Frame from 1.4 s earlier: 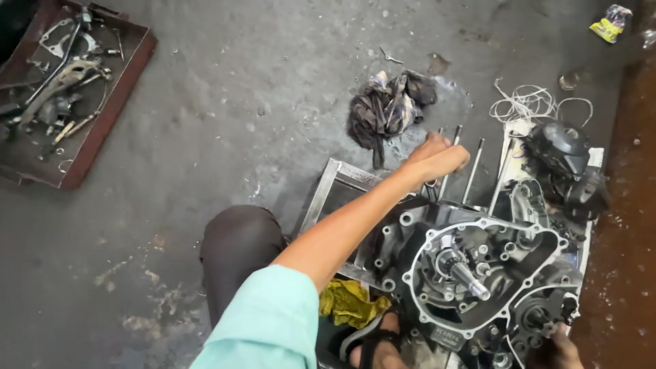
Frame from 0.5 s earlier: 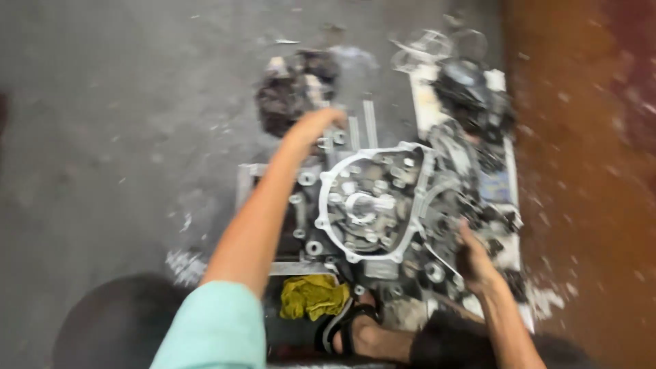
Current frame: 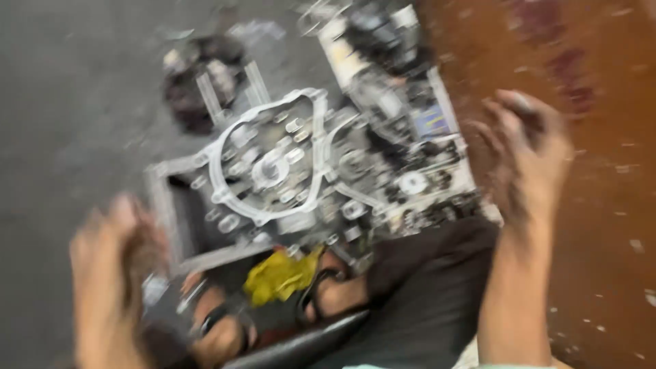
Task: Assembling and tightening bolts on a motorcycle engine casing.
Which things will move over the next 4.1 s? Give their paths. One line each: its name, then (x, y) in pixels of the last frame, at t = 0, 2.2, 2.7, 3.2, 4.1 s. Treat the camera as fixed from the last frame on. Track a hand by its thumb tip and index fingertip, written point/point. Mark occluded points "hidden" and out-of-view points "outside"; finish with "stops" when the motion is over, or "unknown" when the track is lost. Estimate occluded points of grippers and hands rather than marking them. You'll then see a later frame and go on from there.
steel flange bolt: hidden hidden hidden (210, 161) (159, 96)
steel flange bolt: hidden hidden hidden (262, 156) (277, 94)
right hand: (509, 116)/(518, 103) (526, 334)/(529, 329) (346, 233)/(321, 220) (263, 170)/(253, 152) (276, 103)/(272, 84)

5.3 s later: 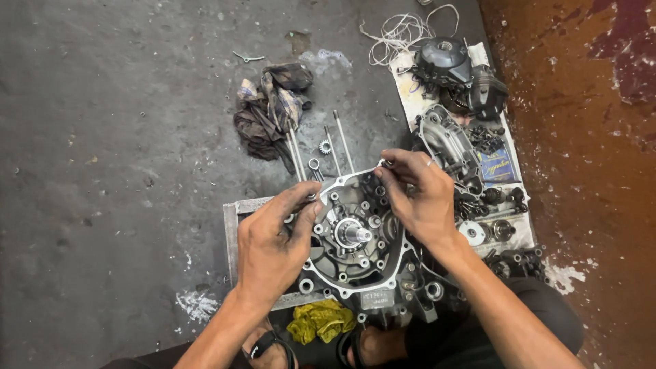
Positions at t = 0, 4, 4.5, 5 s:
steel flange bolt: (387, 163) hidden outside hidden
left hand: (318, 206)/(315, 183) outside/(476, 366) outside/(428, 363) (466, 293)/(467, 287)

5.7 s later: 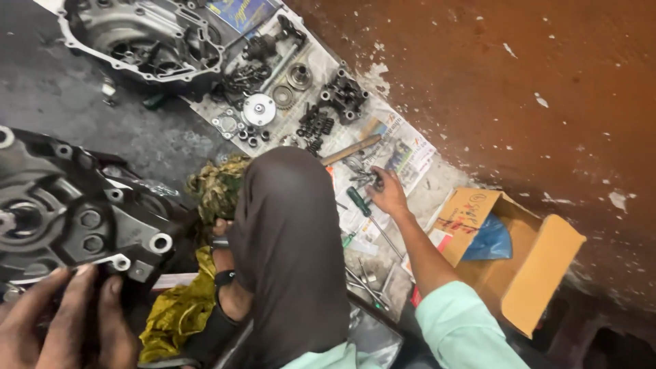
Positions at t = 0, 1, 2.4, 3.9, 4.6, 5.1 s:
long steel bolt: hidden hidden (58, 354) outside outside outside
left hand: (119, 292)/(94, 286) outside/(211, 338) outside outside outside outside
right hand: (369, 188)/(373, 168) (384, 236)/(385, 217) (95, 328)/(71, 323) outside/(29, 368) outside outside

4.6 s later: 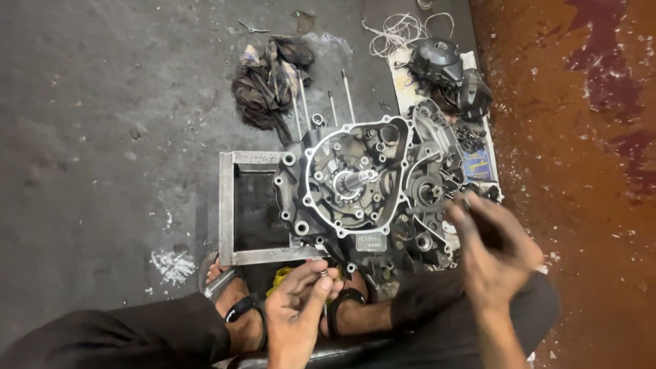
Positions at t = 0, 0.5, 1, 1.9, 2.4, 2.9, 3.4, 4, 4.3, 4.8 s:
long steel bolt: (458, 199) (405, 184) (416, 149) (410, 131) (408, 130) (398, 140) hidden hidden hidden hidden
long steel bolt: (324, 275) (309, 267) (313, 277) (312, 288) (311, 290) (324, 290) (360, 280) (367, 307) (399, 272) (393, 194)
left hand: (327, 282)/(326, 265) (312, 273)/(309, 261) (317, 281)/(309, 270) (316, 290)/(310, 284) (313, 293)/(312, 288) (328, 297)/(320, 282) (350, 286)/(347, 271) (314, 291)/(328, 265) (325, 299)/(325, 269) (317, 293)/(298, 261)
right hand: (450, 216)/(460, 200) (408, 192)/(411, 179) (415, 161)/(420, 150) (412, 138)/(416, 125) (410, 136)/(415, 125) (402, 149)/(405, 134) (369, 289)/(364, 269) (401, 314)/(400, 289) (421, 279)/(422, 262) (401, 204)/(399, 187)

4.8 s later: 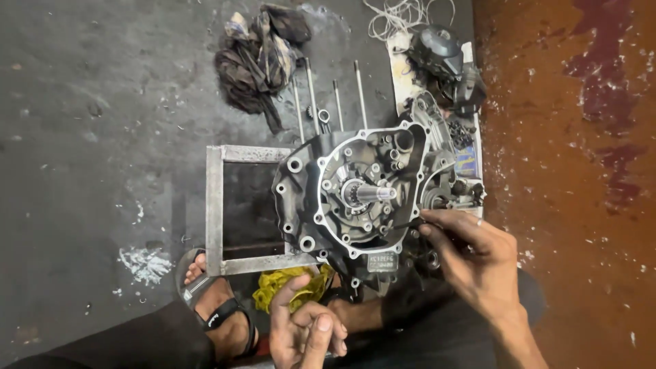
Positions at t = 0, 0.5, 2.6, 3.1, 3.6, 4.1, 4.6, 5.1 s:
handful of steel bolts: hidden hidden (455, 337) outside (363, 368) (341, 354) (294, 346) (353, 365)
right hand: (426, 229)/(427, 210) (422, 239)/(416, 218) (451, 335)/(456, 333) outside/(499, 367) outside/(378, 358) (492, 326)/(489, 310) (476, 233)/(473, 222) (479, 250)/(477, 234)

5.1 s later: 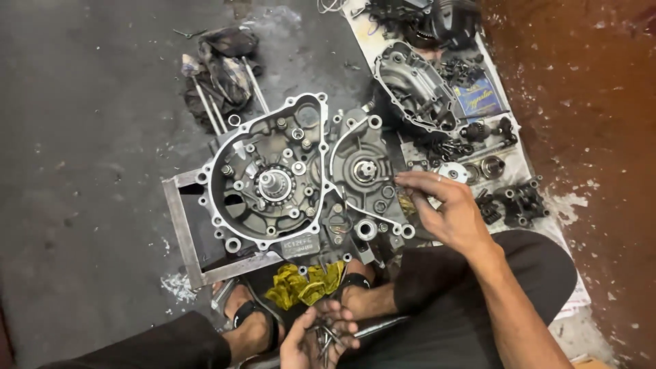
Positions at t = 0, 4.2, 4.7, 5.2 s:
short steel bolt: hidden (332, 85) (334, 91) (336, 105)
right hand: (408, 195)/(398, 178) (339, 95)/(335, 83) (344, 97)/(338, 90) (334, 115)/(346, 106)

